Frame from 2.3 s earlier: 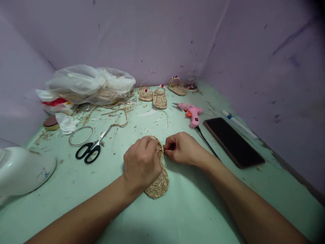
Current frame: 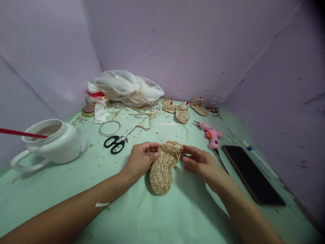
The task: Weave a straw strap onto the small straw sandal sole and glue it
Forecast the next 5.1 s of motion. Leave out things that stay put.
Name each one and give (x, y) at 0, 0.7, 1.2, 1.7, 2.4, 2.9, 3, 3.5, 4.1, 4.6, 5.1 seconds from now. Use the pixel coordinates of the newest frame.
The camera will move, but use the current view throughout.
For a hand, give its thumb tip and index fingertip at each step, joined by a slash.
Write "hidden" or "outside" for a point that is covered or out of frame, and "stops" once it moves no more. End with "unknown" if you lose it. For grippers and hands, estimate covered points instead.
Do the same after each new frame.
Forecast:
woven straw sandal sole with straps: (164, 167) (167, 183) (167, 182) (167, 178) (166, 172) (164, 173) (164, 174) (167, 179) (167, 187) (168, 190) (170, 179)
left hand: (161, 155)/(161, 148) (165, 162)/(168, 164) (165, 155)/(166, 153) (164, 162)/(166, 163) (166, 159)/(169, 161) (166, 162)/(170, 160) (167, 161)/(169, 160) (168, 161)/(168, 164) (170, 166)/(169, 171) (171, 167)/(170, 168) (169, 154)/(176, 131)
right hand: (180, 158)/(178, 149) (175, 158)/(172, 155) (179, 158)/(177, 158) (177, 163)/(177, 165) (183, 153)/(174, 152) (172, 161)/(168, 156) (173, 160)/(169, 157) (173, 164)/(173, 161) (172, 169)/(174, 166) (172, 170)/(173, 167) (174, 161)/(176, 160)

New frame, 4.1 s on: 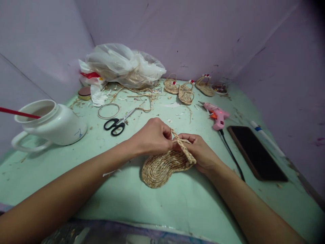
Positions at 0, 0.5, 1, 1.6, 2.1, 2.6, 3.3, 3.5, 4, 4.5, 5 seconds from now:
woven straw sandal sole with straps: (167, 164) (168, 167) (170, 157) (173, 155) (177, 153) (169, 155) (163, 160) stops
left hand: (170, 145)/(169, 150) (171, 146)/(170, 147) (169, 133)/(177, 108) (170, 150)/(179, 144) (167, 157)/(176, 159) (169, 137)/(171, 138) (168, 144)/(167, 145) (170, 144)/(166, 144) (171, 143)/(169, 143) (167, 142)/(168, 141) (168, 143)/(174, 140)
right hand: (172, 148)/(175, 145) (172, 149)/(174, 147) (174, 140)/(177, 140) (176, 140)/(177, 137) (175, 136)/(178, 136) (174, 140)/(176, 137) (171, 147)/(172, 142) (172, 147)/(172, 143) (173, 145)/(174, 142) stops

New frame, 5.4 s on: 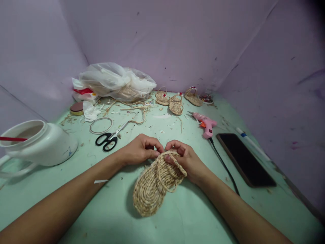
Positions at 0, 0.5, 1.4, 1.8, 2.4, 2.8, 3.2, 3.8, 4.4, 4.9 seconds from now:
woven straw sandal sole with straps: (158, 182) (161, 182) (169, 186) (169, 187) (164, 171) (160, 168) (160, 167) (160, 159) (160, 164) (159, 163)
left hand: (161, 157)/(163, 157) (163, 156)/(162, 161) (160, 168)/(161, 168) (159, 168)/(160, 170) (159, 147)/(161, 144) (147, 145)/(150, 144) (151, 156)/(153, 148) (157, 146)/(155, 146) (166, 151)/(162, 144) (164, 146)/(160, 142)
right hand: (165, 157)/(168, 150) (165, 157)/(168, 152) (175, 151)/(170, 150) (192, 171)/(183, 169) (176, 149)/(174, 146) (180, 151)/(180, 149) (175, 160)/(173, 154) (174, 148)/(172, 151) (177, 147)/(176, 152) (175, 149)/(174, 144)

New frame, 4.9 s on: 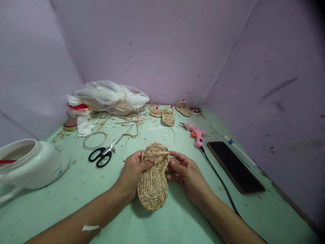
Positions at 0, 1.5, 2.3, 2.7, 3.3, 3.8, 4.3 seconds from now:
woven straw sandal sole with straps: (154, 176) (171, 189) (164, 187) (165, 188) (162, 177) stops
left hand: (158, 159)/(154, 154) (159, 167)/(154, 167) (145, 167)/(150, 154) (157, 165)/(154, 164) (153, 163)/(149, 159) (148, 164)/(149, 161) (141, 162)/(143, 158)
right hand: (168, 161)/(168, 156) (166, 168)/(163, 163) (163, 167)/(164, 161) (163, 168)/(162, 159) (172, 165)/(171, 154) (176, 164)/(174, 157) (179, 159)/(179, 154)

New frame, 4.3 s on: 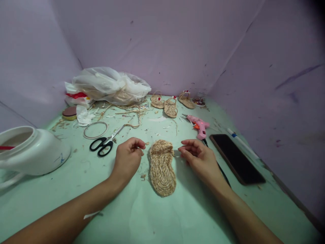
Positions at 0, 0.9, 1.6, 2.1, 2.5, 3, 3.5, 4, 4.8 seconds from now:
long braided straw cord: (138, 119) (138, 119) (138, 119) (138, 119) (137, 114) (169, 121) (177, 165) (183, 204) (124, 179)
left hand: (142, 152)/(145, 148) (151, 159)/(148, 166) (148, 156)/(148, 163) (145, 157)/(147, 164) (142, 162)/(140, 166) (144, 142)/(140, 157) (134, 130)/(138, 142) (145, 148)/(148, 144) (112, 125)/(112, 123)
right hand: (181, 150)/(181, 145) (176, 157)/(177, 162) (178, 152)/(178, 160) (171, 135)/(171, 138) (131, 127)/(131, 129) (189, 90)/(189, 91) (168, 162)/(175, 169) (149, 152)/(152, 157) (126, 194)/(118, 202)

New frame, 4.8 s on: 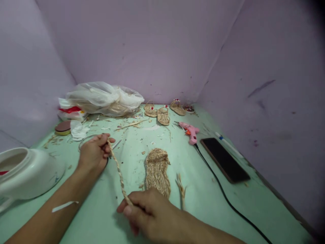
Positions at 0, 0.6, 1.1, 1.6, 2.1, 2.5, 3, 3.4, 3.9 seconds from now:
long braided straw cord: (124, 192) (143, 159) (144, 157) (143, 157) (155, 213) (164, 216) (176, 207) (169, 210) (167, 211)
left hand: (110, 138)/(110, 137) (93, 134)/(93, 132) (94, 135)/(93, 132) (85, 134)/(84, 132) (136, 150)/(136, 151) (149, 166)/(151, 165) (142, 159)/(145, 157) (146, 162)/(145, 166) (133, 152)/(135, 152)
right hand: (127, 207)/(119, 216) (161, 177)/(149, 176) (176, 179)/(167, 179) (177, 172)/(166, 167) (173, 178)/(164, 172) (145, 172)/(143, 177) (149, 169)/(146, 170) (145, 172)/(144, 171) (145, 169)/(148, 174)

